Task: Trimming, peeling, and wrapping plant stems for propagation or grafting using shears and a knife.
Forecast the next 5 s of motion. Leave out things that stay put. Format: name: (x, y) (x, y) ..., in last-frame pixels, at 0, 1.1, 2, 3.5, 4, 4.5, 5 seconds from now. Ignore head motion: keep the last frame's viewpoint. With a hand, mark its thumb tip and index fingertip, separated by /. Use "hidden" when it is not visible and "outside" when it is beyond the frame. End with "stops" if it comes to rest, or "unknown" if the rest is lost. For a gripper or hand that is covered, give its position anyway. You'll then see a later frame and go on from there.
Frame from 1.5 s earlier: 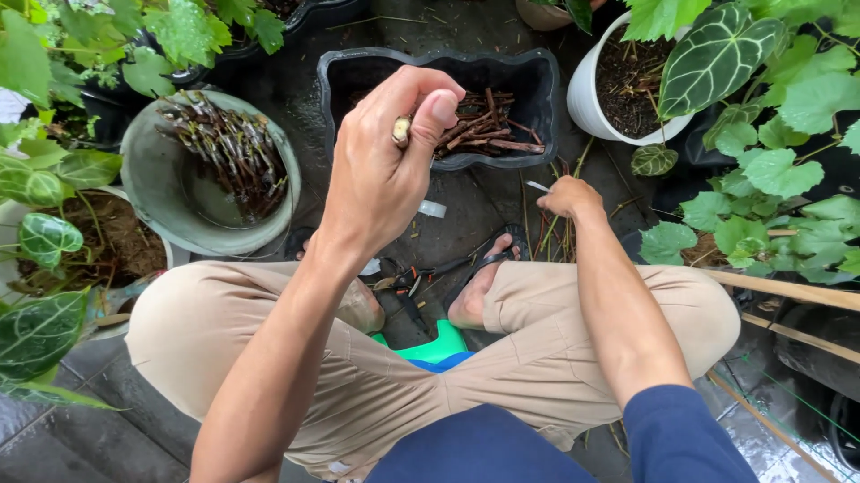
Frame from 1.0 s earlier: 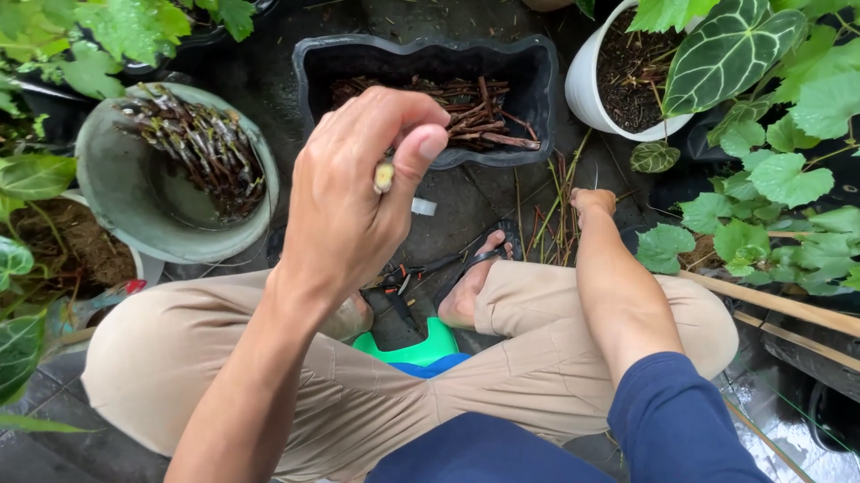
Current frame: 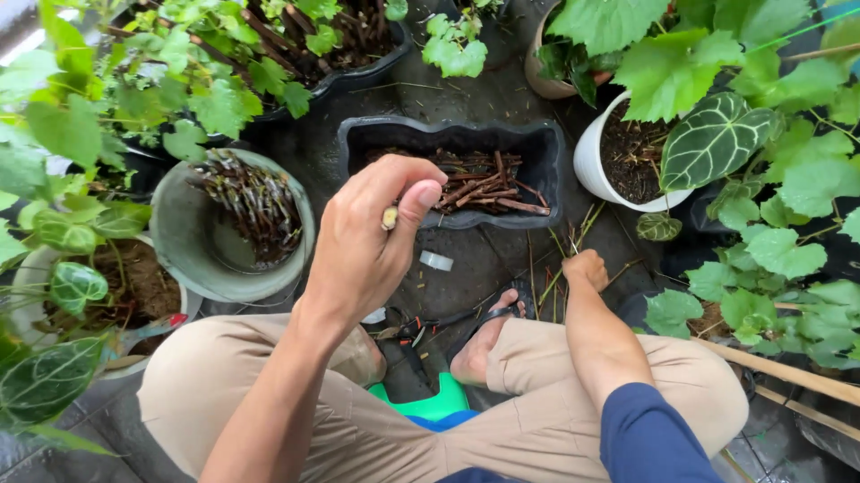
thick brown stem cutting: (390, 219) hidden (420, 215) (441, 214) (422, 209) (401, 204) (396, 188)
long thin vine twig: (582, 235) (575, 165) (498, 200) (418, 219) (520, 198) (515, 144) (462, 104)
black-handled knife: hidden (659, 175) (626, 214) (597, 215) (689, 185) (573, 201) (420, 283)
left hand: (433, 187)/(437, 183) (481, 237)/(492, 240) (444, 212)/(441, 209) (464, 225)/(463, 214) (433, 217)/(442, 218) (414, 222)/(442, 196) (431, 203)/(446, 173)
right hand: (569, 263)/(579, 268) (597, 134)/(602, 140) (585, 145)/(580, 145) (553, 160)/(529, 156) (664, 122)/(651, 121) (560, 155)/(553, 157) (434, 279)/(412, 250)

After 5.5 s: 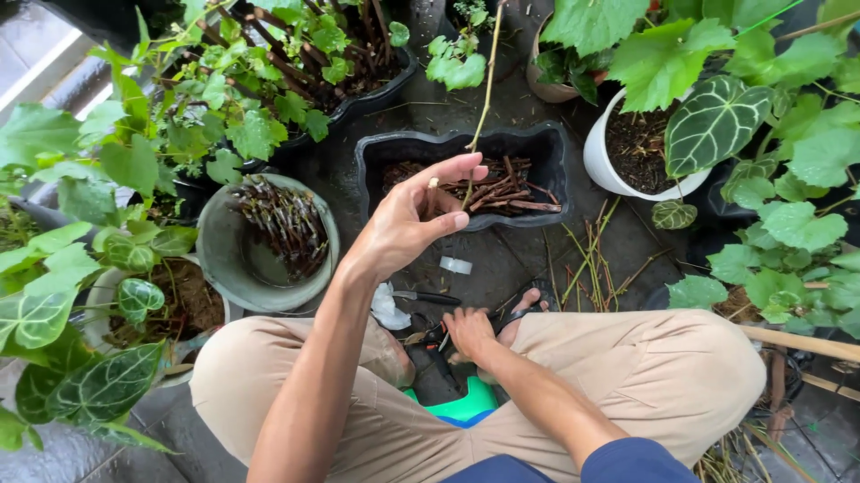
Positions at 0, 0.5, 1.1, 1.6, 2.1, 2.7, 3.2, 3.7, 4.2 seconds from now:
thick brown stem cutting: (431, 201) (426, 192) (424, 192) (410, 192) (407, 202) (421, 205) (433, 207) (430, 203) (426, 200)
long thin vine twig: (486, 97) (478, 80) (477, 88) (455, 79) (470, 60) (482, 70) (508, 80) (461, 94) (517, 123)
black and orange pruning shears: (438, 342) (438, 342) (437, 323) (452, 301) (547, 309) (598, 339) (612, 358) (575, 310) (562, 280)
left hand: (469, 220)/(476, 157) (471, 206)/(470, 151) (467, 204)/(469, 152) (458, 203)/(456, 137) (446, 221)/(457, 140) (451, 226)/(465, 149) (453, 226)/(478, 166) (449, 193)/(456, 164) (450, 215)/(464, 173)
right hand: (457, 357)/(454, 318) (450, 331)/(455, 318) (442, 323)/(446, 311) (485, 242)/(428, 282) (546, 244)/(490, 230) (510, 270)/(508, 227) (507, 269)/(512, 240) (506, 259)/(514, 234) (512, 257)/(519, 227)

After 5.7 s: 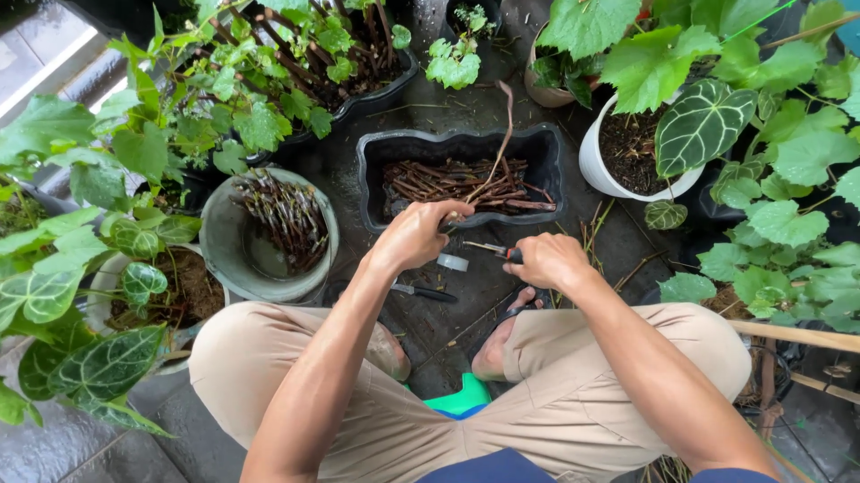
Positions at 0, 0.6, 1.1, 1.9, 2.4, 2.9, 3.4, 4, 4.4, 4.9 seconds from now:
thick brown stem cutting: hidden (424, 196) (384, 202) (392, 208) (429, 232) (444, 212) (437, 208) (434, 206) (431, 206) (432, 240)
long thin vine twig: (503, 150) (477, 167) (470, 158) (486, 162) (505, 167) (515, 167) (512, 158) (508, 159) stops
black-handled knife: (423, 293) (423, 293) (438, 269) (466, 227) (516, 184) (526, 173) (479, 190) (472, 189) (494, 191) (518, 177)
black and orange pruning shears: (511, 255) (433, 310) (449, 311) stops
left hand: (442, 237)/(473, 208) (431, 208)/(437, 205) (421, 180)/(427, 167) (423, 169)/(426, 162) (461, 200)/(462, 194) (478, 215)/(478, 207) (471, 209)/(472, 203) (471, 205)/(470, 203) (467, 201)/(471, 194) (474, 215)/(476, 207)
right hand: (514, 269)/(525, 259) (436, 335)/(454, 303) (413, 302)/(418, 292) (488, 238)/(504, 236) (490, 210)/(490, 202) (502, 190)/(490, 188) (484, 201)/(465, 173) (482, 203)/(468, 172) (470, 219)/(476, 208) (487, 204)/(488, 198)

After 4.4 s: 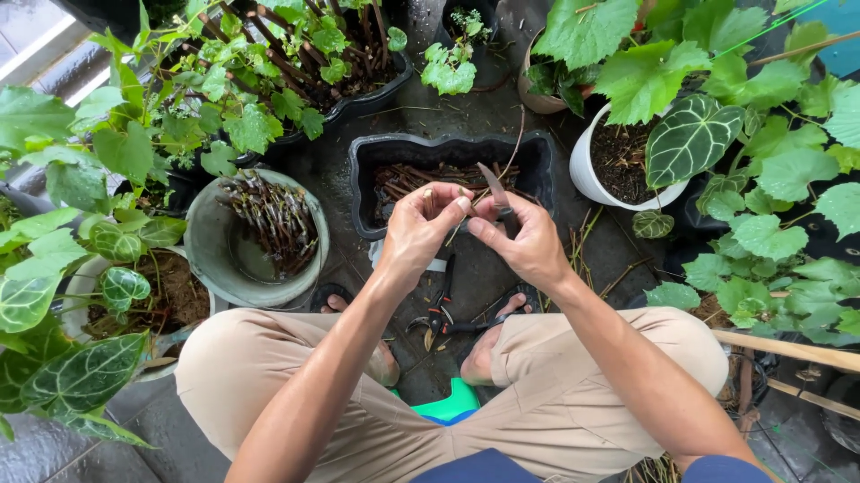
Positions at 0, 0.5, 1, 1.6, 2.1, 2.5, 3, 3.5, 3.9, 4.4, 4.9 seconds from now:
thick brown stem cutting: (429, 209) (429, 244) (429, 241) (427, 223) (424, 223) (427, 219) (426, 231) (427, 242) stops
black-handled knife: (501, 201) (520, 187) (482, 211) (484, 207) (484, 206) (487, 201) (481, 192) (485, 189) (482, 204) (484, 203) (486, 198)
right hand: (468, 222)/(474, 211) (485, 208)/(486, 201) (492, 210)/(481, 167) (492, 209)/(480, 171) (487, 208)/(476, 172) (492, 201)/(477, 176) (487, 194)/(476, 181) (499, 192)/(479, 171) (484, 206)/(471, 168) (485, 203)/(471, 172) (493, 199)/(477, 182)

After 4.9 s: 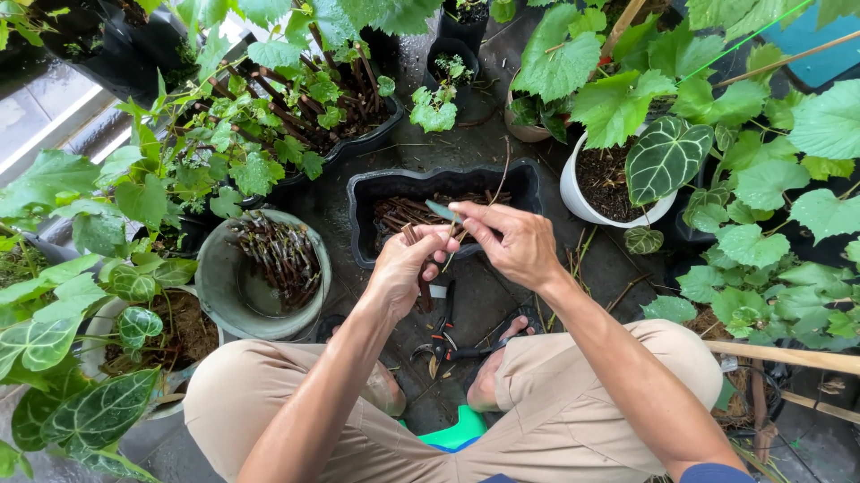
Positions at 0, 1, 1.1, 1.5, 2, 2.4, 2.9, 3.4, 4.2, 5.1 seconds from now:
black-handled knife: (465, 221) (464, 231) (465, 223) (466, 220) (479, 198) (463, 213) (463, 213) (453, 224) (494, 204) (538, 204)
short green stem piece: (454, 228) (452, 221) (454, 226) (455, 227) (452, 217) (453, 220) (453, 221) (447, 228) (438, 218) (474, 220)
left hand: (447, 235)/(450, 230) (446, 232)/(447, 227) (447, 233)/(450, 227) (447, 237)/(451, 229) (451, 235)/(448, 224) (447, 235)/(446, 225) (447, 234)/(446, 223) (452, 234)/(451, 230) (443, 224)/(442, 221) (432, 231)/(431, 218)
right hand: (470, 222)/(454, 208) (464, 231)/(450, 200) (467, 225)/(451, 202) (468, 221)/(456, 208) (487, 205)/(472, 188) (477, 218)/(456, 211) (477, 218)/(455, 208) (467, 230)/(450, 216) (490, 209)/(490, 222) (489, 221)/(495, 216)

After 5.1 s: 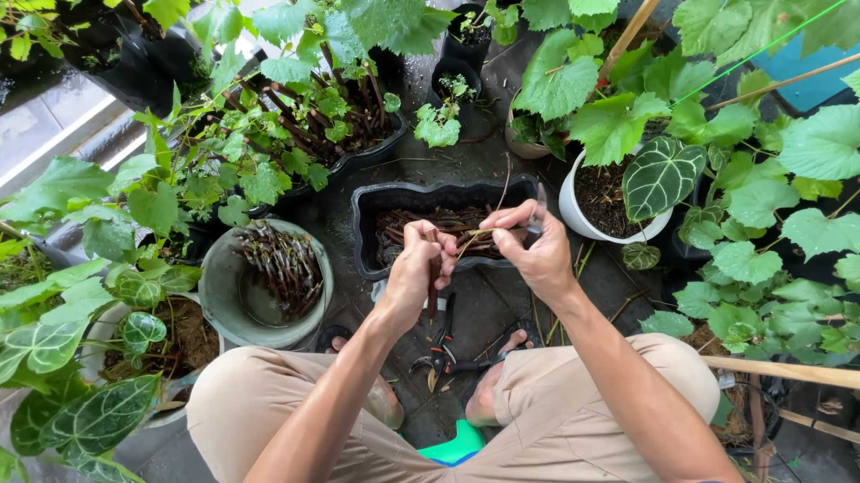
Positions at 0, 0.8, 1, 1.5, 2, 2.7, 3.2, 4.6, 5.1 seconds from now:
thick brown stem cutting: (433, 272) (445, 262) (444, 263) (444, 258) (443, 258) (441, 257) (439, 258) (441, 266) (441, 267)
black-handled knife: (537, 217) (541, 216) (537, 217) (520, 227) (516, 232) (513, 233) (509, 235) (510, 225) (511, 224)
left hand: (435, 241)/(434, 230) (472, 254)/(467, 240) (472, 254)/(467, 243) (466, 256)/(460, 242) (464, 255)/(457, 241) (462, 255)/(455, 243) (460, 255)/(454, 243) (464, 254)/(461, 248) (465, 255)/(460, 247)
right hand: (491, 233)/(497, 229) (488, 226)/(496, 211) (485, 227)/(493, 214) (480, 233)/(484, 218) (479, 235)/(480, 222) (476, 237)/(477, 226) (473, 239)/(473, 228) (464, 233)/(464, 223) (471, 226)/(469, 221)

